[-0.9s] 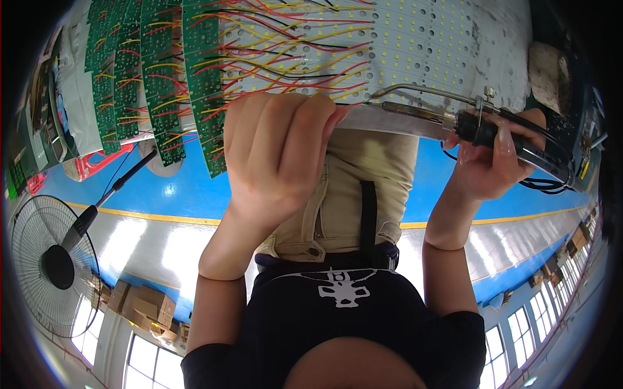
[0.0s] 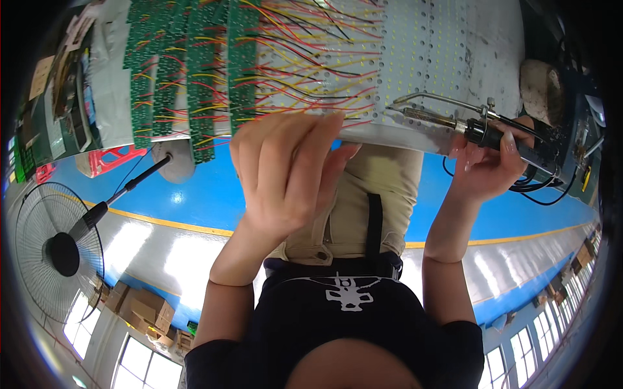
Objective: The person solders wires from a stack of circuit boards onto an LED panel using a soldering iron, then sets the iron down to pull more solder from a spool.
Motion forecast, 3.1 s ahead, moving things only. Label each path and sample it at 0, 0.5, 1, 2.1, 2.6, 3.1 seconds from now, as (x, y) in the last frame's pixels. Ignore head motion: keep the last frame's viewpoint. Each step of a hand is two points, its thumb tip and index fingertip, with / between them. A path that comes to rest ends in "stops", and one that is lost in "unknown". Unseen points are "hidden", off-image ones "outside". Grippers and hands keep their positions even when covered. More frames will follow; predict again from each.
soldering iron with solder feed tube: (479, 132) (473, 110) (470, 106) (511, 87) (496, 85) (535, 169)
left hand: (337, 136)/(327, 128) (228, 118)/(220, 121) (261, 140)/(249, 148) unknown
right hand: (505, 132)/(496, 128) (491, 105)/(489, 111) (484, 103)/(484, 106) (523, 103)/(511, 97) (513, 102)/(506, 96) (534, 160)/(534, 156)

